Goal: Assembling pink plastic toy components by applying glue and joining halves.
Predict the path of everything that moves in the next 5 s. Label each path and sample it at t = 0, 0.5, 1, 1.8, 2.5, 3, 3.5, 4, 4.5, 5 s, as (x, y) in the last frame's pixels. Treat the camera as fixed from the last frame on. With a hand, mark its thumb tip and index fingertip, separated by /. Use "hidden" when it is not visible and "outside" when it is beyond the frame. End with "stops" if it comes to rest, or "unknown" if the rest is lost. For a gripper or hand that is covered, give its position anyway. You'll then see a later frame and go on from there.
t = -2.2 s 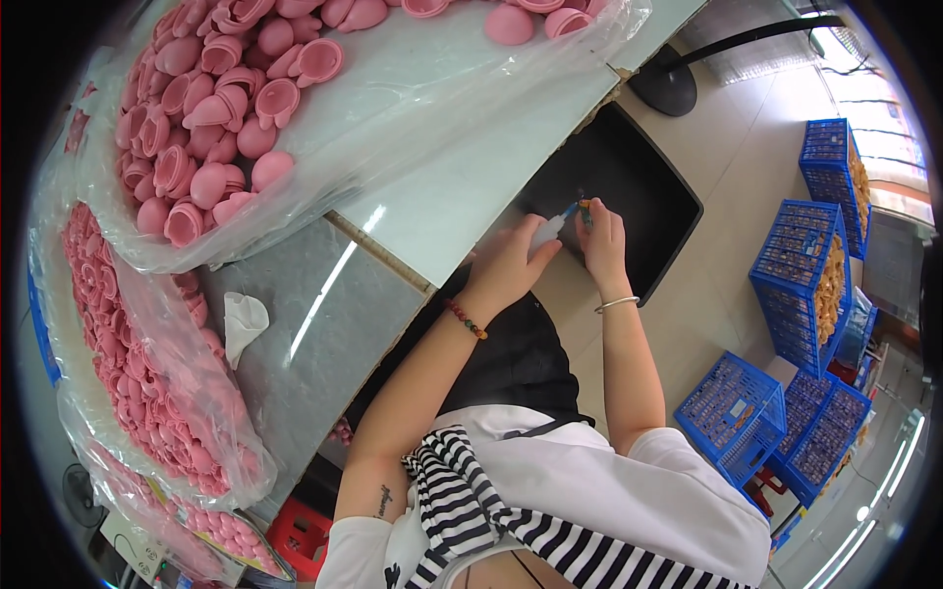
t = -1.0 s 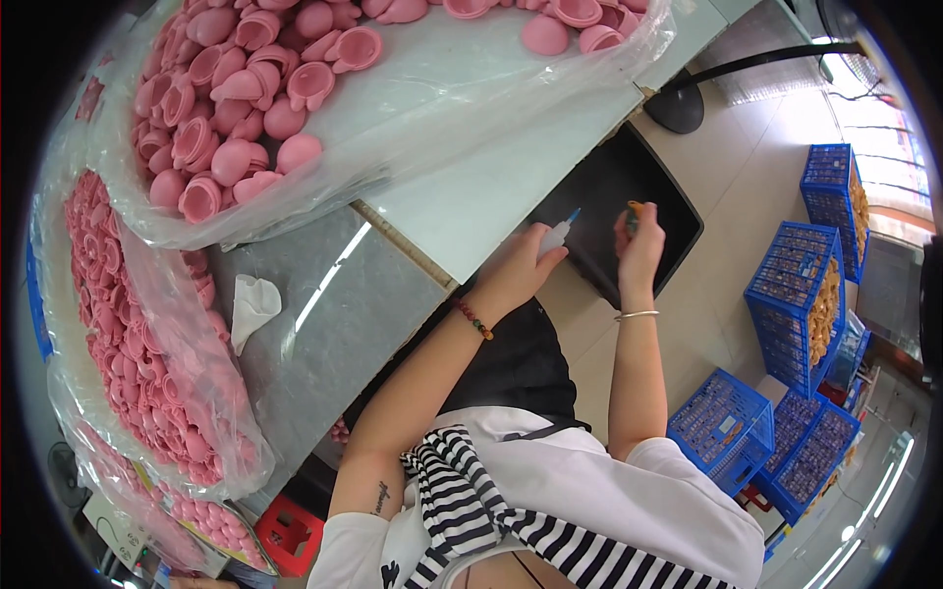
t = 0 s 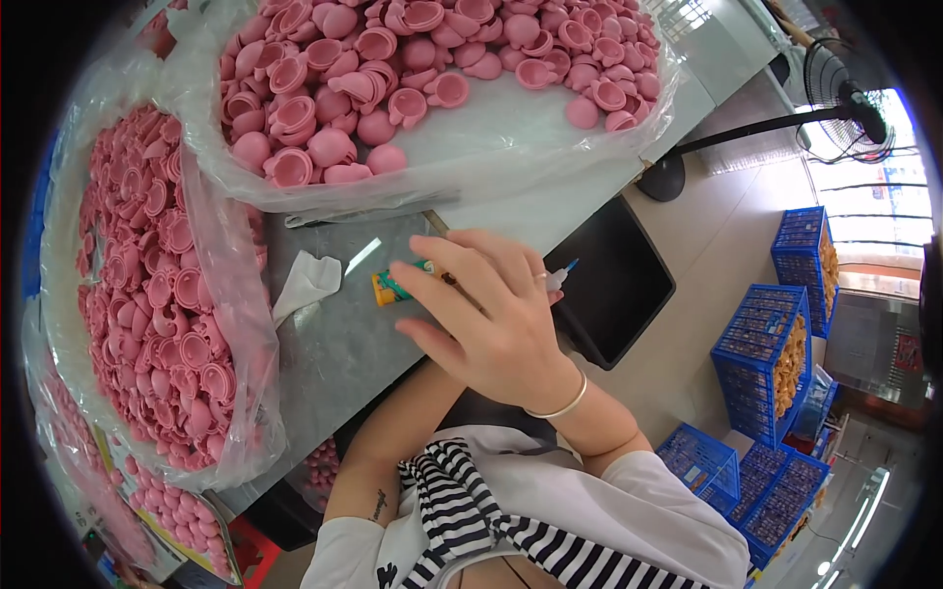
glue bottle with blue nozzle: (556, 280) (590, 301) (538, 312) (434, 287) (376, 406) (380, 409) (383, 409) (373, 406) (324, 219) (296, 246)
orange and green lighter: (413, 281) (362, 245) stops
pink toy half shell: hidden hidden hidden (330, 425) (341, 392) (339, 397) (343, 398) (341, 399) (335, 454) (352, 453)
left hand: (510, 274)/(519, 262) (580, 319)/(588, 272) (283, 453)/(269, 450) (346, 449)/(345, 389) (359, 430)/(311, 370) (356, 436)/(309, 374) (361, 438)/(314, 373) (365, 429)/(317, 380) (324, 481)/(317, 415) (324, 475)/(339, 407)
right hand: (428, 323)/(422, 280) (594, 308)/(573, 294) (581, 320)/(551, 255) (504, 301)/(436, 227) (469, 483)/(382, 366) (481, 483)/(384, 366) (491, 489)/(377, 359) (481, 486)/(372, 352) (354, 237)/(352, 183) (369, 202)/(355, 149)

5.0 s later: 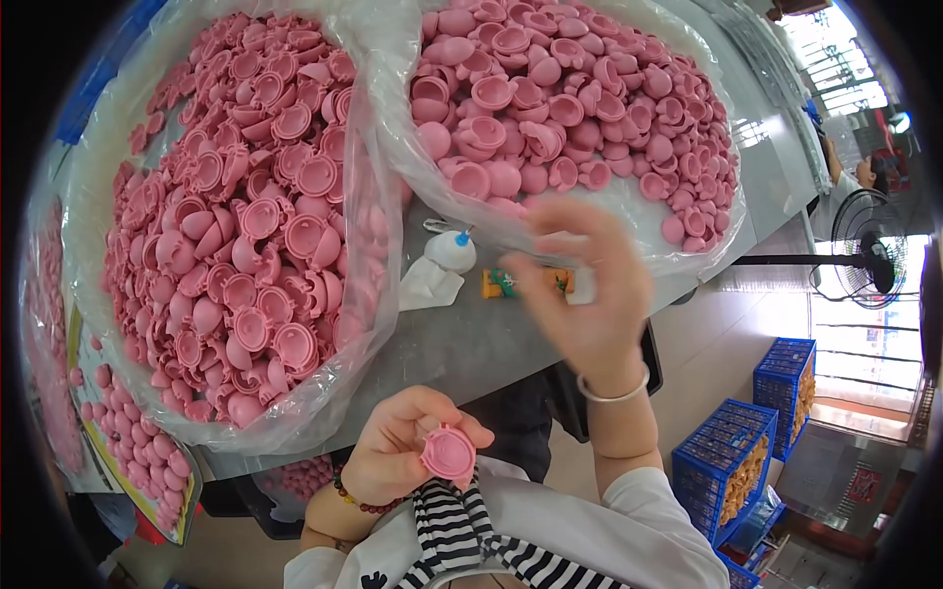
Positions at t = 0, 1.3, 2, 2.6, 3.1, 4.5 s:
glue bottle with blue nozzle: (451, 250) (451, 250) (451, 250) (451, 250) (460, 236) (525, 414)
pink toy half shell: (448, 452) (458, 402) (461, 411) (455, 411) (415, 451) hidden
pink toy half shell: hidden (484, 413) (479, 408) (463, 417) (419, 458) hidden
left hand: (407, 467)/(446, 407) (460, 434)/(445, 376) (473, 446)/(462, 381) (474, 453)/(458, 382) (376, 467)/(443, 429) (462, 435)/(454, 389)
right hand: (536, 245)/(560, 204) (491, 404)/(483, 374) (478, 412)/(481, 380) (476, 426)/(480, 417) (475, 261)/(502, 209) (533, 456)/(511, 379)

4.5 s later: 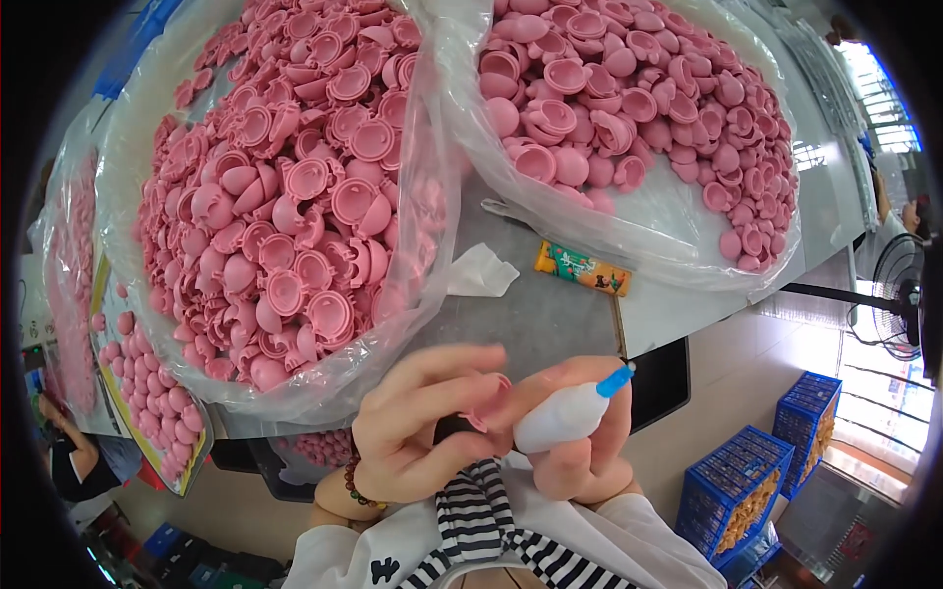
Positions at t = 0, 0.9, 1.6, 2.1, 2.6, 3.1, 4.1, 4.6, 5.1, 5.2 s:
glue bottle with blue nozzle: (564, 415) (606, 467) (607, 452) (491, 309) (481, 307) (481, 307) (481, 307) (616, 333) (578, 356) (581, 365)
pink toy half shell: (488, 403) (496, 399) (492, 400) (439, 471) (444, 455) (465, 399) (471, 429) (117, 383) hidden hidden
pink toy half shell: (631, 172) (631, 172) (631, 172) (631, 172) (640, 183) (533, 363) (473, 437) (120, 387) hidden hidden
left hand: (492, 428)/(493, 379) (488, 446)/(471, 364) (484, 432)/(480, 371) (415, 494)/(412, 431) (405, 477)/(432, 410) (460, 438)/(450, 368) (489, 484)/(487, 410) (132, 391)/(113, 373) (255, 353)/(238, 327) (253, 360)/(238, 333)
right hand: (565, 459)/(554, 376) (608, 547)/(584, 421) (622, 542)/(591, 397) (493, 341)/(511, 288) (645, 215)/(643, 180) (542, 383)/(542, 343) (534, 352)/(556, 306) (605, 347)/(611, 306) (568, 377)/(578, 327) (570, 383)/(581, 333)

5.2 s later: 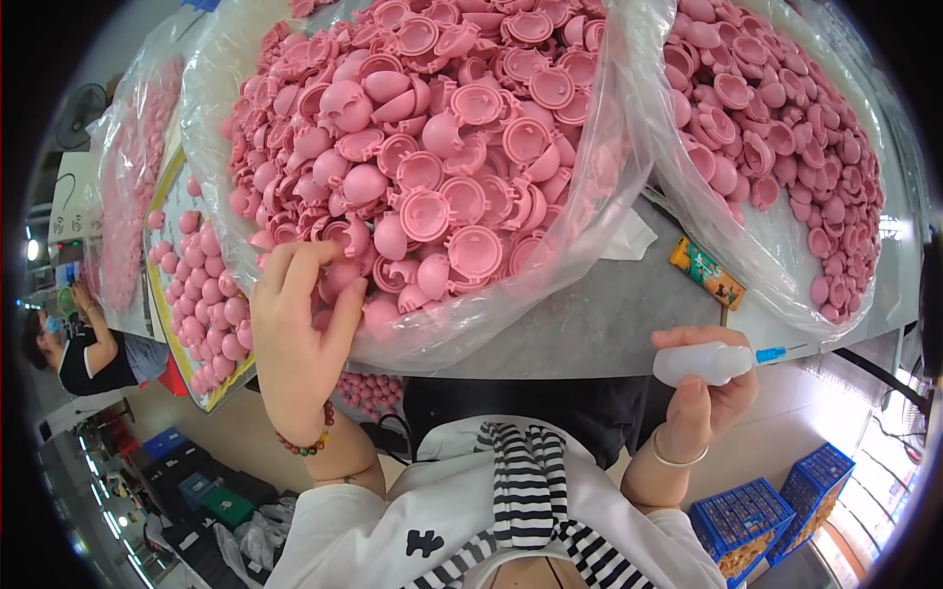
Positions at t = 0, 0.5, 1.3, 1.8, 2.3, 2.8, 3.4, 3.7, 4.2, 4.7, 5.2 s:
glue bottle with blue nozzle: (704, 364) (694, 404) (733, 400) (702, 470) (704, 456) (706, 452) (642, 250) stops
pink toy half shell: (340, 277) (472, 378) (583, 391) (596, 383) (597, 387) (587, 382) (586, 403) (573, 406) (596, 403) (603, 388) (605, 393)
pink toy half shell: hidden hidden hidden hidden hidden hidden hidden hidden (825, 289) (667, 326) (629, 400)
left hand: (345, 283)/(335, 250) (433, 402)/(476, 312) (566, 419)/(600, 359) (571, 416)/(605, 343) (574, 417)/(605, 346) (578, 414)/(599, 353) (549, 409)/(604, 349) (523, 397)/(604, 348) (535, 409)/(614, 350) (555, 402)/(610, 332) (590, 422)/(605, 354)
right hand: (685, 380)/(701, 334) (682, 439)/(663, 381) (727, 437)/(744, 344) (659, 549)/(688, 423) (671, 529)/(689, 409) (679, 528)/(688, 411) (640, 283)/(682, 236) (821, 271)/(844, 250) (810, 282)/(831, 258) (664, 347)/(684, 301) (618, 406)/(642, 365)

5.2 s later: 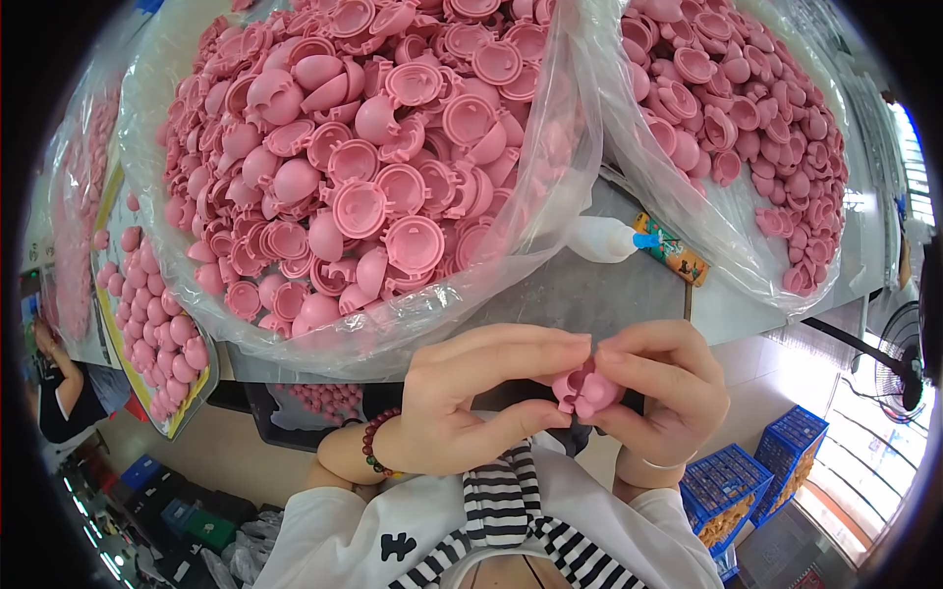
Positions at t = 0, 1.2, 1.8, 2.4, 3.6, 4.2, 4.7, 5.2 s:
glue bottle with blue nozzle: (603, 239) (603, 239) (668, 321) (706, 344) (726, 372) (682, 466) (696, 454) (719, 434)
pink toy half shell: (570, 386) (543, 407) (528, 416) (173, 334) hidden hidden hidden hidden
pink toy half shell: (597, 392) (551, 415) (528, 425) (175, 335) hidden hidden hidden hidden
left hand: (557, 419)/(567, 346) (545, 470)/(557, 391) (510, 461)/(562, 391) (203, 281)/(181, 255) (541, 401)/(564, 304) (538, 414)/(562, 329) (536, 421)/(557, 335) (539, 398)/(552, 357)
right hand: (585, 399)/(608, 357) (582, 407)/(607, 397) (639, 326)/(666, 285) (700, 363)/(702, 305) (738, 421)/(743, 309) (660, 559)/(663, 415) (671, 548)/(676, 394) (688, 504)/(712, 368)

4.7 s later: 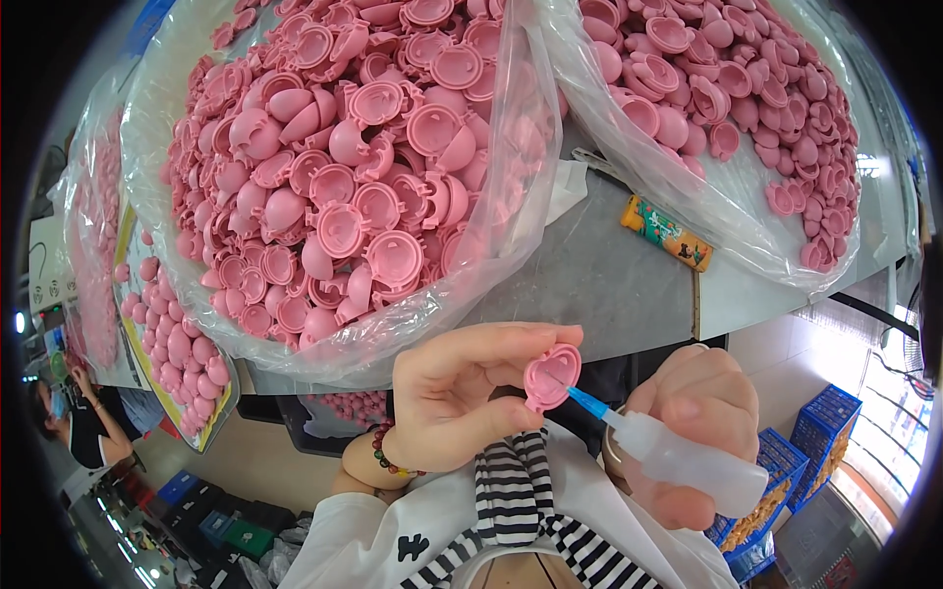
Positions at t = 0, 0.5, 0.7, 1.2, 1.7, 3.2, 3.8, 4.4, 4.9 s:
glue bottle with blue nozzle: (687, 461) (715, 438) (600, 255) (583, 257) (583, 257) (603, 271) (667, 312) (680, 347) (666, 385)
pink toy half shell: (551, 377) (543, 375) (521, 433) (550, 405) (568, 365) (529, 410) (163, 341) hidden hidden
pink toy half shell: (781, 199) (781, 199) (781, 199) (781, 203) (627, 296) (516, 431) (164, 346) hidden hidden
pink toy half shell: hidden hidden hidden hidden hidden hidden hidden (231, 328) (570, 372)
left hand: (529, 424)/(541, 337) (535, 399)/(533, 360) (486, 453)/(507, 400) (514, 407)/(558, 348) (555, 413)/(559, 319) (475, 472)/(561, 364) (171, 342)/(151, 319) (231, 334)/(237, 320) (569, 412)/(580, 327)
right hand: (661, 560)/(665, 395) (683, 513)/(707, 365) (598, 293)/(624, 234) (775, 220)/(785, 195) (640, 325)/(648, 283) (575, 284)/(612, 243) (637, 319)/(656, 270) (679, 396)/(681, 305) (683, 426)/(643, 345)

